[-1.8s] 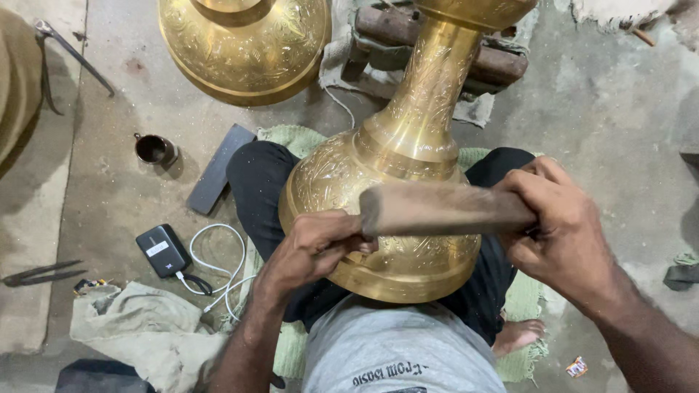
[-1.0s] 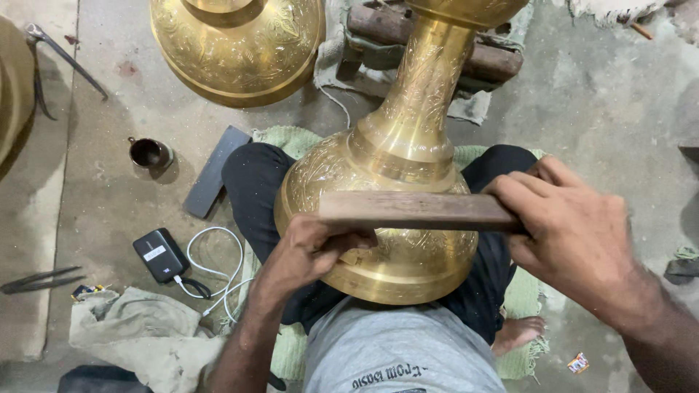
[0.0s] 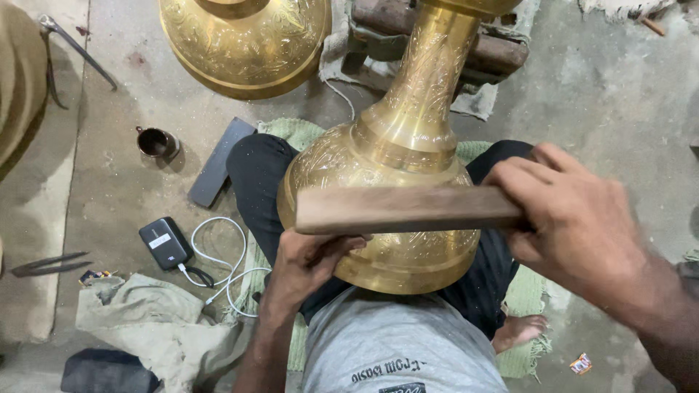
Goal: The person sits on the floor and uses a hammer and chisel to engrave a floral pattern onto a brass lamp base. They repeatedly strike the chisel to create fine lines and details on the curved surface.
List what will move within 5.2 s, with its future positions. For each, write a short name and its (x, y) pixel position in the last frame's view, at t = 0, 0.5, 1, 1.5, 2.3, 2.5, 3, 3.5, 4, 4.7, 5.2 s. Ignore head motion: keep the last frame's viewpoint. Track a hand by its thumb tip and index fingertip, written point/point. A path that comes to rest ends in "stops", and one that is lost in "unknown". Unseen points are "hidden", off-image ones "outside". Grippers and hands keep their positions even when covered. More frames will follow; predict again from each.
wooden mallet stick: (448, 207) (586, 206) (465, 140) (424, 179) (476, 168) (454, 152) (447, 166) (458, 197) (474, 198) (444, 200) (465, 191)
small steel chisel: (339, 220) (328, 215) (354, 224) (354, 223) (354, 220) (353, 220) (368, 223) stops
left hand: (347, 240)/(355, 230) (341, 229)/(335, 205) (364, 236)/(365, 215) (359, 240)/(362, 226) (363, 232)/(364, 211) (362, 231)/(366, 212) (364, 239)/(373, 218) (367, 238)/(378, 225) (364, 237)/(374, 221) (366, 241)/(376, 225) (362, 246)/(375, 225)
right hand: (514, 216)/(500, 187) (444, 240)/(453, 219) (497, 205)/(492, 181) (488, 173)/(476, 155) (521, 174)/(522, 160) (516, 176)/(513, 158) (496, 194)/(495, 172) (513, 215)/(509, 187) (509, 208)/(503, 182) (510, 219)/(500, 192) (505, 225)/(503, 198)

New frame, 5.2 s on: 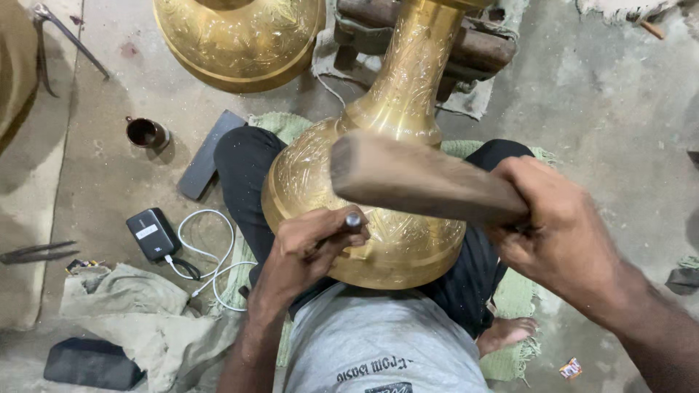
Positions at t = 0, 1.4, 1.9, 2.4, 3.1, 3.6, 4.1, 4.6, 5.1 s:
wooden mallet stick: (448, 188) (450, 209) (472, 190) (456, 210) (483, 199) (488, 222) (494, 201) (466, 236) (497, 218)
small steel chisel: (353, 223) hidden (359, 234) (361, 234) (363, 235) (370, 237) (378, 240) (382, 240) (387, 240)
left hand: (345, 242)/(358, 220) (348, 243)/(355, 227) (367, 241)/(366, 219) (355, 245)/(365, 233) (369, 246)/(371, 225) (355, 249)/(363, 239) (384, 247)/(384, 226) (366, 251)/(369, 240) (388, 250)/(390, 232)
right hand: (487, 223)/(484, 195) (496, 206)/(497, 187) (515, 204)/(519, 189) (520, 213)/(513, 192) (519, 210)/(514, 192) (524, 227)/(513, 205) (535, 219)/(531, 200) (532, 233)/(526, 216) (527, 238)/(524, 217)

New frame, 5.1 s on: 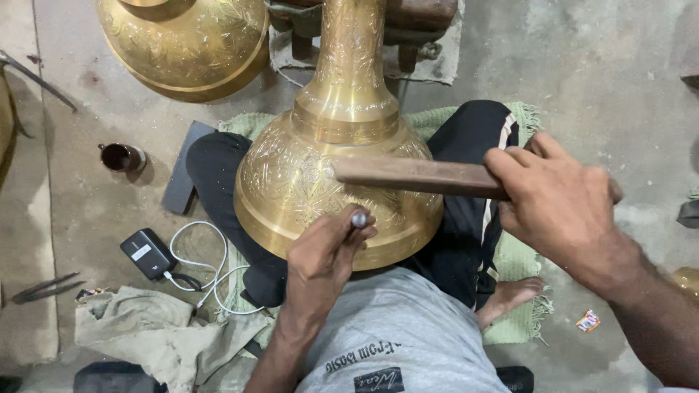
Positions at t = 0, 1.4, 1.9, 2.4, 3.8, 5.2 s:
wooden mallet stick: (472, 180) (471, 181) (460, 217) (475, 196) (472, 203) (494, 218)
small steel chisel: (359, 222) (366, 219) (380, 217) (394, 215) (408, 207) (404, 215)
left hand: (362, 231)/(361, 213) (370, 226)/(372, 212) (350, 237)/(358, 230) (387, 229)/(394, 197) (388, 223)/(408, 198) (376, 232)/(399, 206)
right hand: (505, 196)/(497, 175) (504, 212)/(498, 185) (513, 210)/(502, 190) (506, 215)/(496, 186) (494, 240)/(499, 221) (506, 245)/(510, 221)

